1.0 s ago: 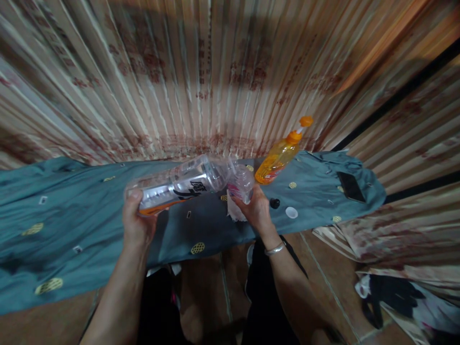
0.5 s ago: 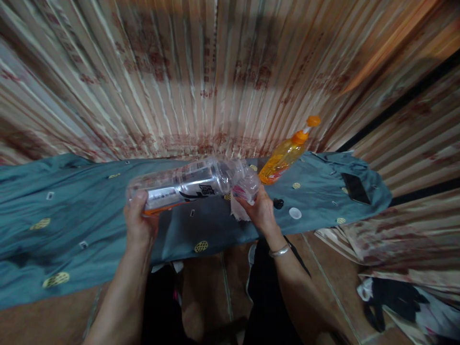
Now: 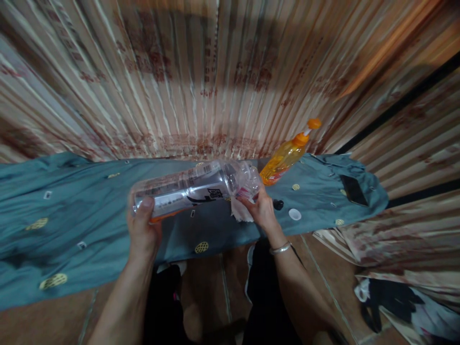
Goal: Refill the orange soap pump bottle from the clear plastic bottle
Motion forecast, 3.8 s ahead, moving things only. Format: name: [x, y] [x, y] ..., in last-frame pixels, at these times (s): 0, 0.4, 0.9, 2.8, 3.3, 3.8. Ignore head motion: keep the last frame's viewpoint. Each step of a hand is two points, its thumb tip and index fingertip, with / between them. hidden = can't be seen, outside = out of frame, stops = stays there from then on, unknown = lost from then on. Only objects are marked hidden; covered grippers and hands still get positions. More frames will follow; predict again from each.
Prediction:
large clear plastic bottle with silver label: [184, 191] [189, 186] [194, 179] hidden [192, 188] [191, 189]
left hand: [152, 195]/[152, 187] [158, 192]/[148, 177] [162, 180]/[158, 168] unknown

